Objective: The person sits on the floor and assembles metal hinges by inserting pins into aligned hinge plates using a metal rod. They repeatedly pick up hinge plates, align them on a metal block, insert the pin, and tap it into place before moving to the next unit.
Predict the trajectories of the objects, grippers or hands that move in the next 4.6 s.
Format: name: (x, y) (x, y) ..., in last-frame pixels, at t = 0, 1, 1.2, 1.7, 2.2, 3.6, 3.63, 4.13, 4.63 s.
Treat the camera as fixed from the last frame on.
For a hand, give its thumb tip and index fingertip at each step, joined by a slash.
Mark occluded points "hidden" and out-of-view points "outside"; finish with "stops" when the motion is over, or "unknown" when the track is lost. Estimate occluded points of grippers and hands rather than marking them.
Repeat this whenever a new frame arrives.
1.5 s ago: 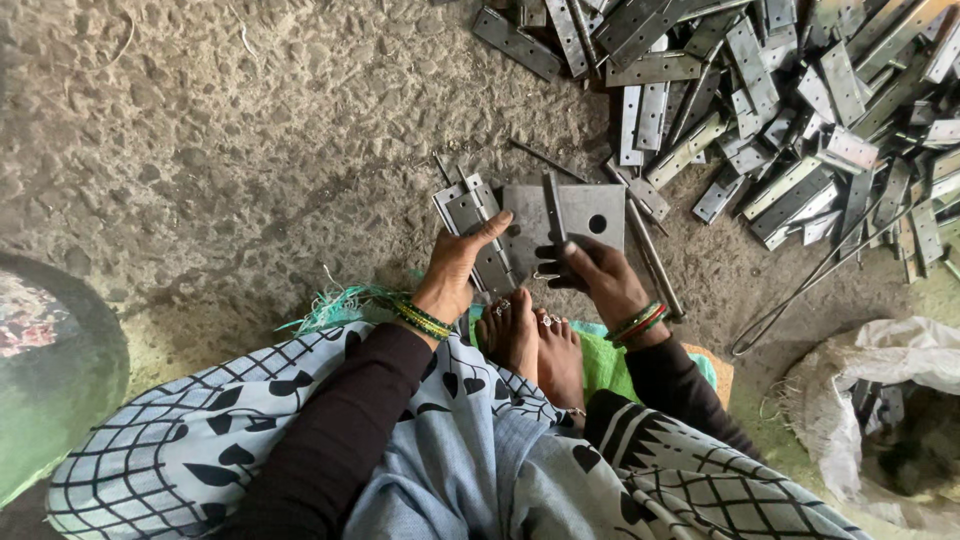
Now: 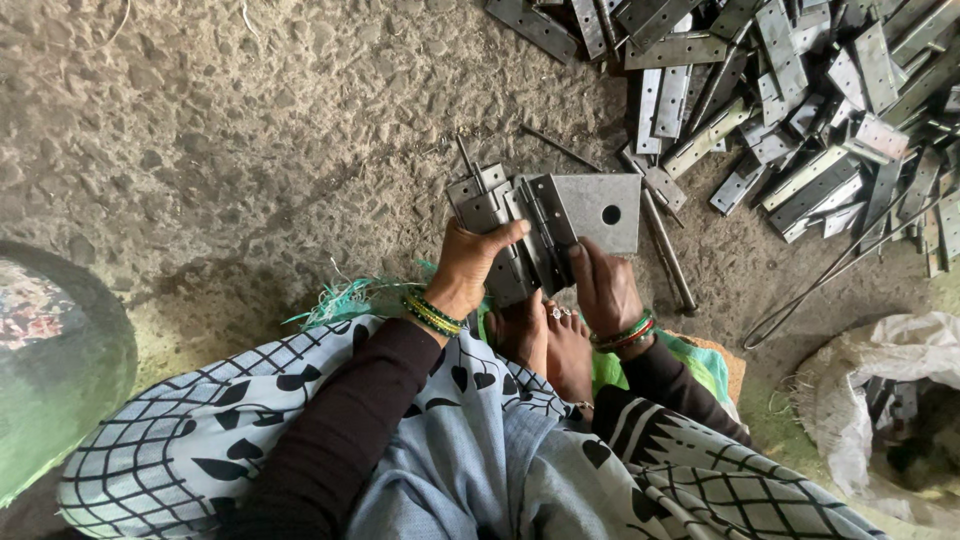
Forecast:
stack of metal hinges: (492, 225) (480, 211) (491, 211) (495, 211) (482, 219) (539, 179) (550, 178) (573, 210) (578, 218)
steel hinge with pin: (674, 98) (674, 98) (674, 98) (660, 155) (599, 207) hidden hidden hidden hidden
thick metal rod: (669, 252) (669, 252) (669, 252) (669, 252) (669, 252) (669, 252) (669, 252) (690, 231) (625, 216)
left hand: (524, 230)/(515, 216) (483, 207)/(496, 201) (477, 197)/(487, 205) (500, 202)/(510, 191) (495, 213)/(500, 207) (565, 220)/(556, 193) (575, 221)/(564, 189) (592, 231)/(586, 192) (594, 238)/(596, 209)
right hand: (570, 252)/(567, 235) (538, 266)/(526, 230) (636, 146)/(652, 122) (674, 165)/(666, 162) (601, 241)/(583, 237) (615, 252)/(612, 226) (631, 245)/(630, 224) (679, 269)/(674, 273) (637, 264)/(619, 284)

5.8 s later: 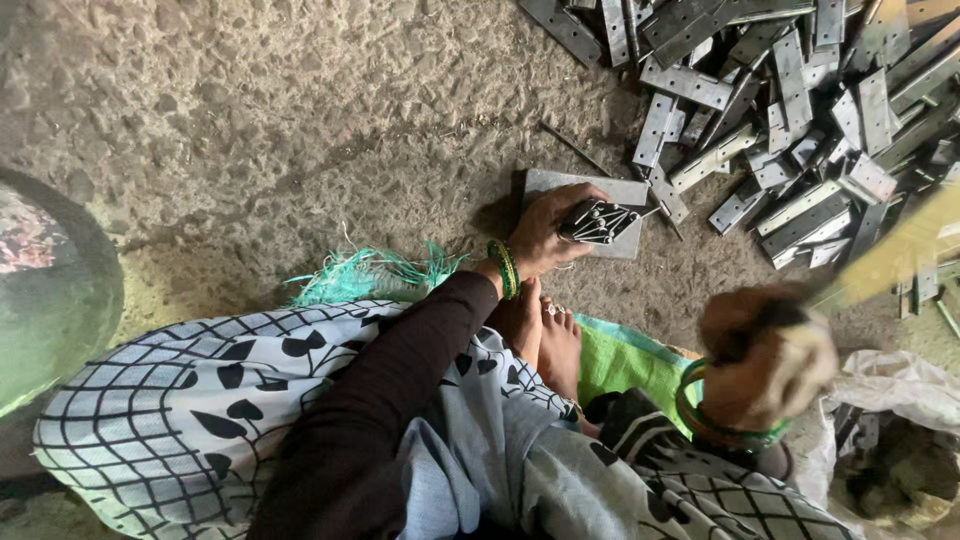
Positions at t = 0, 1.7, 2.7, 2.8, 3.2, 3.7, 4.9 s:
thick metal rod: (885, 258) (586, 214) (587, 219) (580, 219) (572, 207) (563, 210) (634, 190)
right hand: (781, 320)/(722, 324) (628, 277)/(617, 307) (651, 267)/(630, 291) (638, 268)/(620, 299) (652, 260)/(633, 283) (670, 279)/(636, 294) (683, 273)/(654, 296)

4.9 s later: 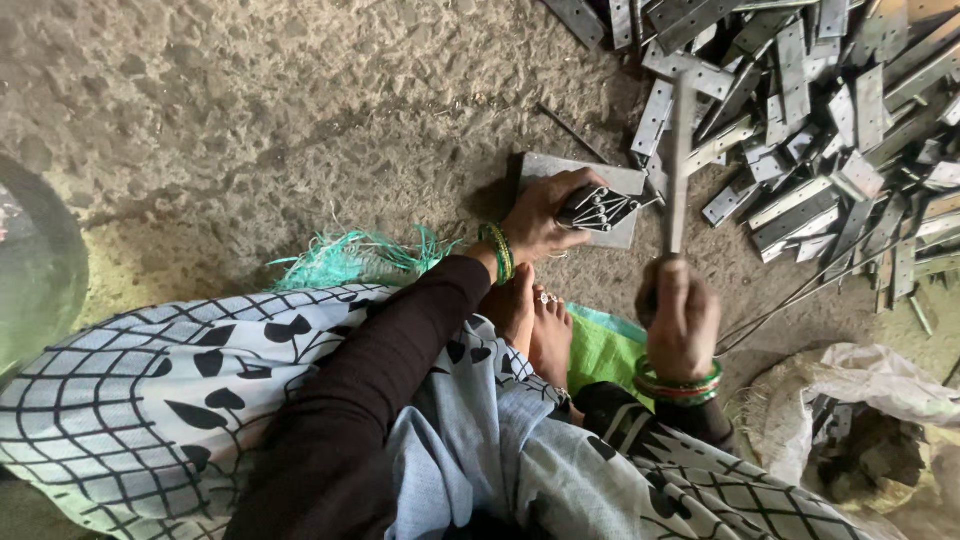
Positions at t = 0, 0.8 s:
thick metal rod: (678, 177) (621, 203)
right hand: (683, 268)/(651, 290) (649, 266)/(624, 295)

